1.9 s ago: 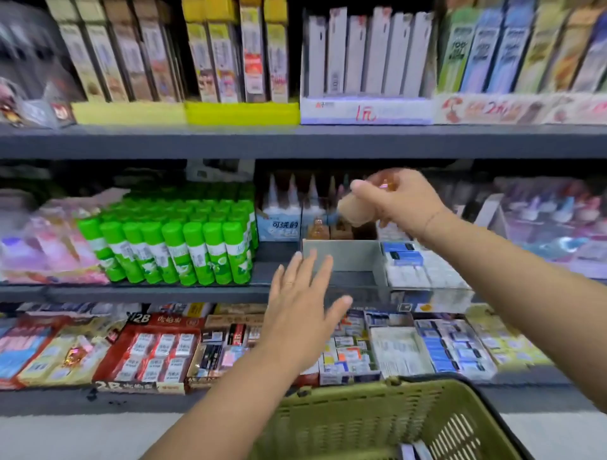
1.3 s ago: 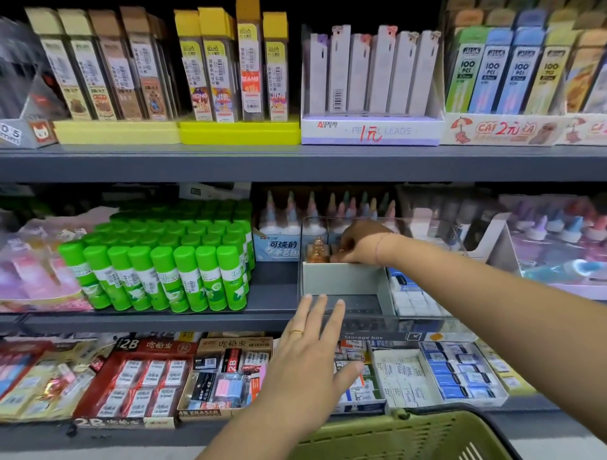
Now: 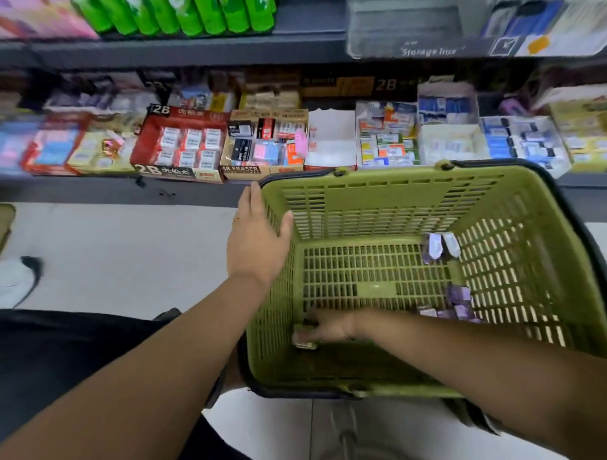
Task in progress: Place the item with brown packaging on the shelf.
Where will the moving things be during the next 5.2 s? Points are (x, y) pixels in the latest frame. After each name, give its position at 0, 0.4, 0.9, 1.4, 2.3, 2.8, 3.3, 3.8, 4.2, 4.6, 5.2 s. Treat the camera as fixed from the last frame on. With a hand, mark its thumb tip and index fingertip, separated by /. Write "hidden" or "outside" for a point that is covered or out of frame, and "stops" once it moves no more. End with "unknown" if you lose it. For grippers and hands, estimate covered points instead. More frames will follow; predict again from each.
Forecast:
yellow pencil sharpener: (304, 337) (298, 336) (448, 14) outside outside outside outside outside outside outside outside
left hand: (288, 208)/(251, 178) (285, 211)/(248, 182) (451, 45)/(434, 58) outside outside outside outside outside outside outside outside
right hand: (289, 337)/(301, 312) (290, 352)/(297, 328) (373, 125)/(393, 69) outside outside outside outside outside outside outside outside

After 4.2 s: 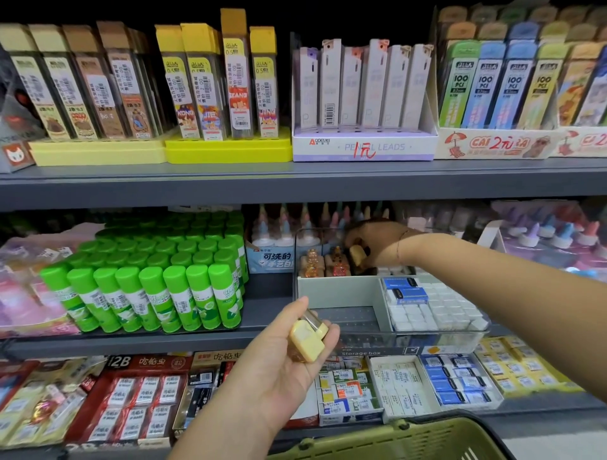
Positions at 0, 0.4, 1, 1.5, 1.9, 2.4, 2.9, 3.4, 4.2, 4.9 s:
yellow pencil sharpener: (358, 256) (332, 298) (359, 304) (363, 304) (368, 302) stops
yellow pencil sharpener: (305, 340) (287, 341) (286, 346) (294, 350) (312, 349) (369, 288) (365, 308) (363, 311) stops
yellow pencil sharpener: (318, 327) (297, 329) (297, 336) (303, 334) (306, 323) (289, 331) (295, 327) (304, 327) (363, 297) (365, 299)
left hand: (317, 300)/(323, 311) (296, 299)/(298, 314) (295, 305)/(295, 318) (292, 303)/(306, 323) (302, 308)/(323, 310) (283, 305)/(296, 323) (298, 321)/(305, 327) (308, 321)/(311, 327) (302, 322)/(285, 296) (262, 417)/(251, 388)
right hand: (356, 264)/(344, 251) (342, 308)/(325, 290) (355, 305)/(347, 292) (351, 290)/(359, 278) (297, 373)/(303, 329) (370, 294)/(374, 282) (360, 315)/(352, 295) (358, 312)/(358, 300) (356, 309)/(353, 280) (413, 424)/(417, 420)

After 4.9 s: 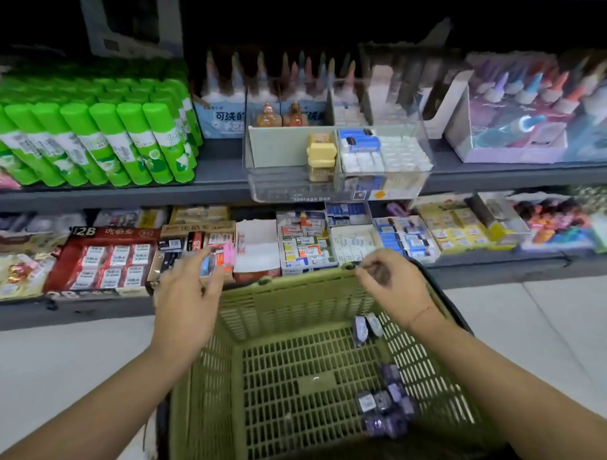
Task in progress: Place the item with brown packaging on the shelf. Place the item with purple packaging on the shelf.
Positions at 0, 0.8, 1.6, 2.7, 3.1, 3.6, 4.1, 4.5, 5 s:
purple pencil sharpener: hidden hidden hidden hidden (308, 257) (293, 189) (268, 176) (265, 183) (259, 178)
purple pencil sharpener: hidden hidden hidden hidden (279, 246) (253, 179) (206, 175) (214, 180) (230, 174)
purple pencil sharpener: hidden (376, 430) (370, 459) (317, 429) (286, 284) (265, 222) (219, 211) (221, 215) (230, 217)
left hand: (219, 266)/(210, 247) (189, 343)/(170, 321) (191, 343)/(176, 319) (226, 339)/(208, 311) (262, 219)/(314, 229) (265, 162)/(292, 172) (212, 156)/(229, 175) (216, 159)/(233, 181) (216, 144)/(259, 176)
right hand: (356, 269)/(359, 267) (380, 449)/(370, 408) (354, 453)/(355, 423) (301, 424)/(293, 401) (268, 286)/(274, 229) (282, 206)/(285, 160) (264, 186)/(267, 162) (263, 178)/(264, 166) (225, 196)/(216, 162)

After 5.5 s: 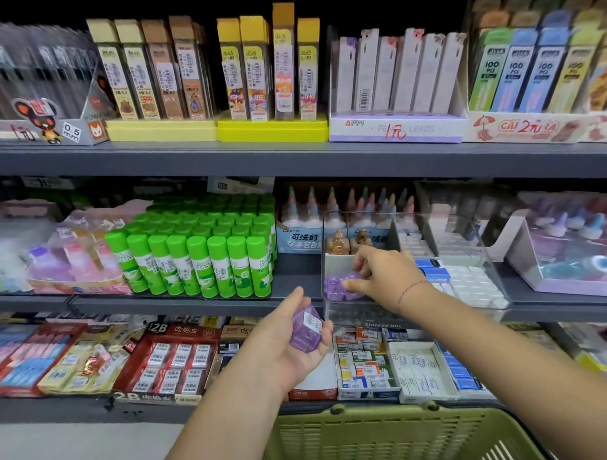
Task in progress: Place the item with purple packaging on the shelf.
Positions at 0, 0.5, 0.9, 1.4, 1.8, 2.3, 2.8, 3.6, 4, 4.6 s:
purple pencil sharpener: (352, 287) (356, 301) (359, 298) (353, 287) hidden hidden hidden hidden hidden (352, 281)
purple pencil sharpener: hidden hidden hidden hidden (332, 287) (343, 288) (337, 291) (337, 304) stops
purple pencil sharpener: (306, 328) (306, 329) (306, 330) (306, 329) (314, 325) (313, 330) (315, 331) (312, 332) (313, 327) (363, 289)
left hand: (309, 287)/(319, 302) (309, 287)/(319, 302) (309, 288)/(318, 302) (314, 306)/(321, 301) (323, 291)/(336, 306) (320, 282)/(343, 304) (341, 302)/(337, 288) (321, 296)/(330, 311) (315, 307)/(324, 309) (317, 285)/(314, 280)
right hand: (337, 279)/(354, 268) (345, 269)/(355, 274) (353, 298)/(352, 282) (347, 285)/(355, 274) (327, 290)/(321, 273) (344, 305)/(337, 273) (335, 293)/(322, 280) (339, 290)/(337, 295) (327, 298)/(327, 285) (359, 288)/(362, 275)

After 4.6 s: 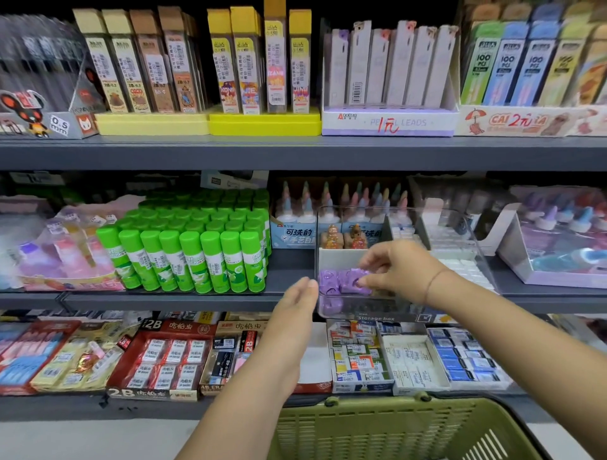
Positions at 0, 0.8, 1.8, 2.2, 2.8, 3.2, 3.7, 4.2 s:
purple pencil sharpener: (358, 282) (349, 292) (353, 300) stops
left hand: (312, 278)/(310, 273) (310, 283)/(307, 281) (272, 456)/(242, 411) stops
right hand: (355, 280)/(358, 268) (355, 271)/(359, 281) outside outside outside outside outside outside

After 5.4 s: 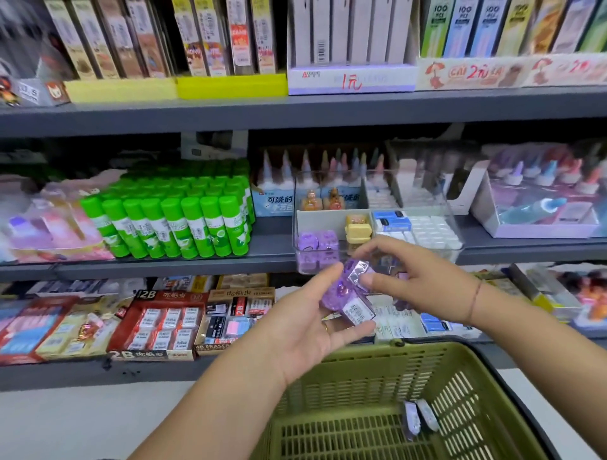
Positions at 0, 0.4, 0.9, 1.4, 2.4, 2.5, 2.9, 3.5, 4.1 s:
purple pencil sharpener: (357, 274) (338, 232) (302, 220) stops
purple pencil sharpener: (402, 289) (368, 253) hidden hidden (330, 209) (332, 200) (334, 204) (327, 224) (328, 224)
purple pencil sharpener: (336, 295) (313, 269) (274, 262) (277, 262) stops
purple pencil sharpener: (357, 310) (333, 277) (295, 261) (297, 262) stops
left hand: (351, 266)/(365, 272) (322, 239)/(343, 254) (276, 231)/(296, 248) (279, 231)/(298, 248) stops
right hand: (359, 274)/(353, 258) (334, 235)/(336, 221) (294, 229)/(306, 212) (292, 228)/(300, 205) (323, 218)/(323, 199) (326, 200)/(331, 191) (330, 211)/(340, 191) (324, 218)/(322, 208) (323, 222)/(320, 214)

